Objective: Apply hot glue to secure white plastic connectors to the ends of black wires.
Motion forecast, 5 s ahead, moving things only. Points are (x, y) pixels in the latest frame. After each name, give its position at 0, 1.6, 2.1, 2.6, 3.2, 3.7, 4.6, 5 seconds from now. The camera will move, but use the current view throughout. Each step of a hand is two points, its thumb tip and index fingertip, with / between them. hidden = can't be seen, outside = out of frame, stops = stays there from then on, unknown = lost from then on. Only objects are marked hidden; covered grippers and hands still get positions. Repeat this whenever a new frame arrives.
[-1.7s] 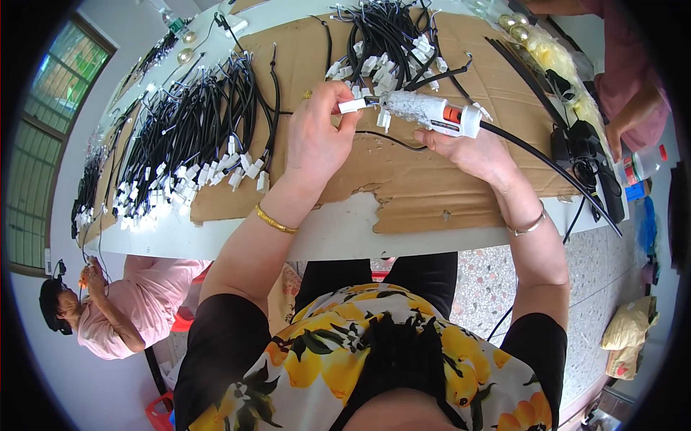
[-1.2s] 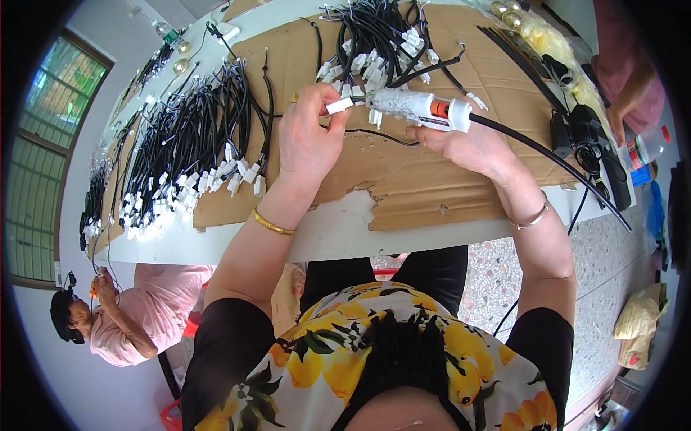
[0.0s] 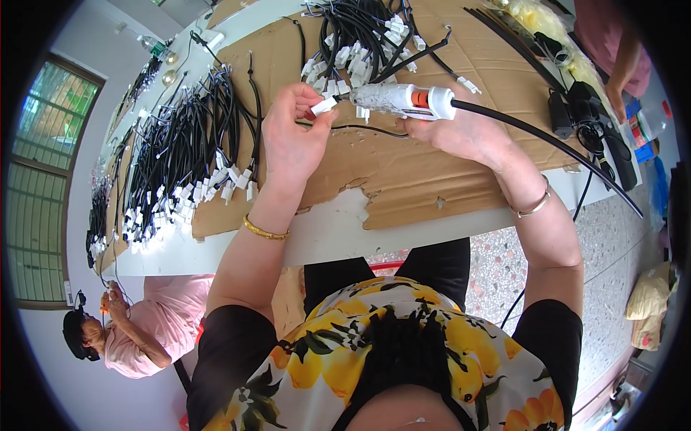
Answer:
white hot glue gun: (408, 101) (412, 94) (414, 95) (415, 93) (413, 98) (430, 75) (443, 73) (442, 77)
right hand: (404, 122)/(415, 107) (407, 122)/(409, 110) (403, 124)/(406, 106) (407, 120)/(410, 104) (412, 125)/(409, 113) (420, 107)/(422, 100) (426, 103)/(427, 93) (423, 104)/(429, 101)

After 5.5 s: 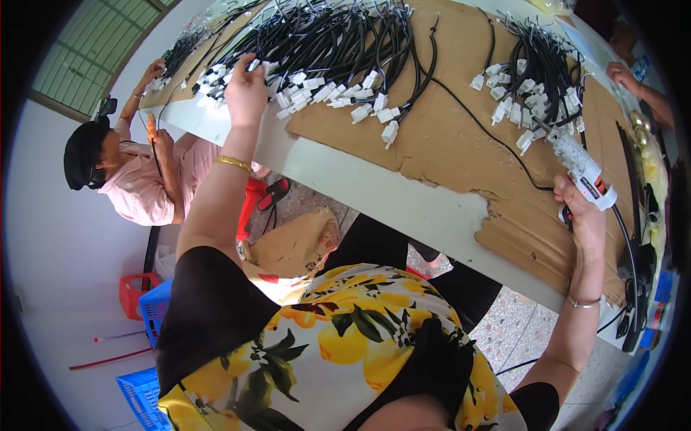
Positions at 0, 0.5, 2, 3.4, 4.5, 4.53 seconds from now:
black wire with white connector: hidden (295, 8) (432, 74) (435, 80) stops
left hand: (258, 68)/(251, 58) (277, 2)/outside (384, 108)/(377, 88) (364, 42)/(357, 32) (365, 66)/(362, 55) (364, 59)/(362, 48)

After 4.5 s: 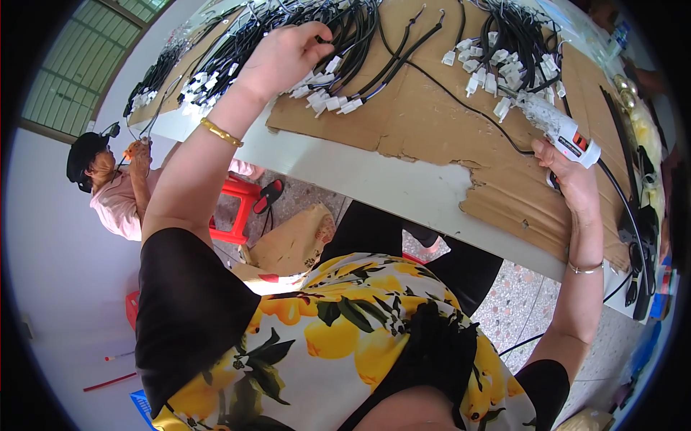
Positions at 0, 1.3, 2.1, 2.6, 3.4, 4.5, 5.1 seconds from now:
white hot glue gun: (560, 130) (552, 107) (562, 115) (566, 115) (565, 129) (578, 124) (562, 113)
left hand: (328, 51)/(326, 41) (583, 188)/(582, 188) unknown
right hand: (538, 149)/(541, 141) (548, 132)/(554, 124) (548, 125)/(554, 111) (550, 124)/(556, 116) (549, 135)/(557, 133) (559, 128)/(562, 117) (549, 122)/(555, 113)

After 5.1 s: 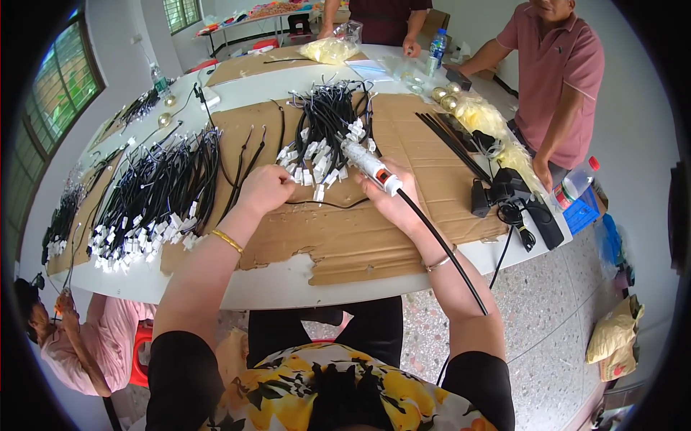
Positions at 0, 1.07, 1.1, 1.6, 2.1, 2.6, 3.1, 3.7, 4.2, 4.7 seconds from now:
white hot glue gun: (371, 167) (386, 160) (386, 158) (335, 161) (344, 169) (340, 173) (339, 176) (344, 176) stops
black wire with white connector: hidden (295, 138) (294, 137) (308, 117) (290, 119) (291, 122) (305, 127) (306, 127) (308, 127) (314, 132)
left hand: (294, 183)/(284, 182) (297, 190)/(297, 163) (299, 191)/(299, 162) (301, 192)/(302, 172) (285, 180)/(285, 169) (284, 181)/(283, 170) (285, 184)/(283, 175) stops
right hand: (363, 181)/(367, 171) (369, 176)/(371, 167) (367, 174)/(370, 165) (318, 183)/(320, 164) (327, 192)/(328, 175) (328, 196)/(328, 183) (326, 198)/(332, 187) (335, 195)/(335, 188) (340, 192)/(340, 184) (341, 193)/(342, 187)

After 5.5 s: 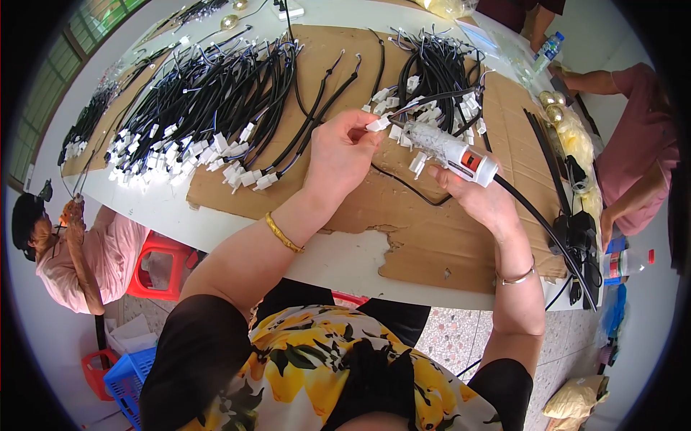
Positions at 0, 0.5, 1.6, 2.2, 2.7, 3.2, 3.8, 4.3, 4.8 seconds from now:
black wire with white connector: (436, 97) (436, 109) (440, 102) (440, 90) (445, 105) (447, 108) (450, 112) (455, 111) (467, 125)

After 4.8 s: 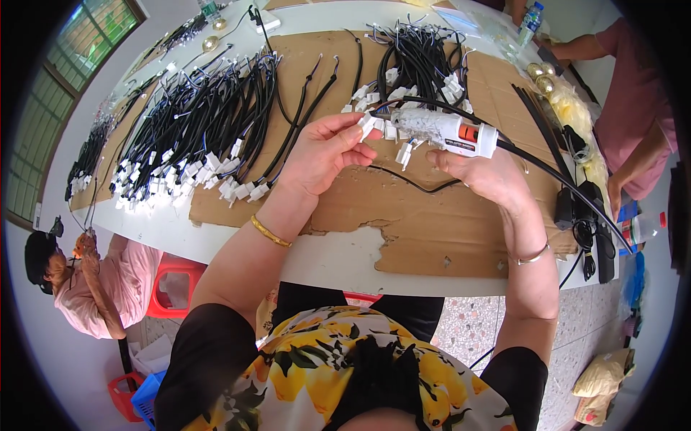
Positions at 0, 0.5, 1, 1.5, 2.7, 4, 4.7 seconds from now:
black wire with white connector: (449, 108) (444, 118) (446, 123) (444, 123) (431, 109) stops

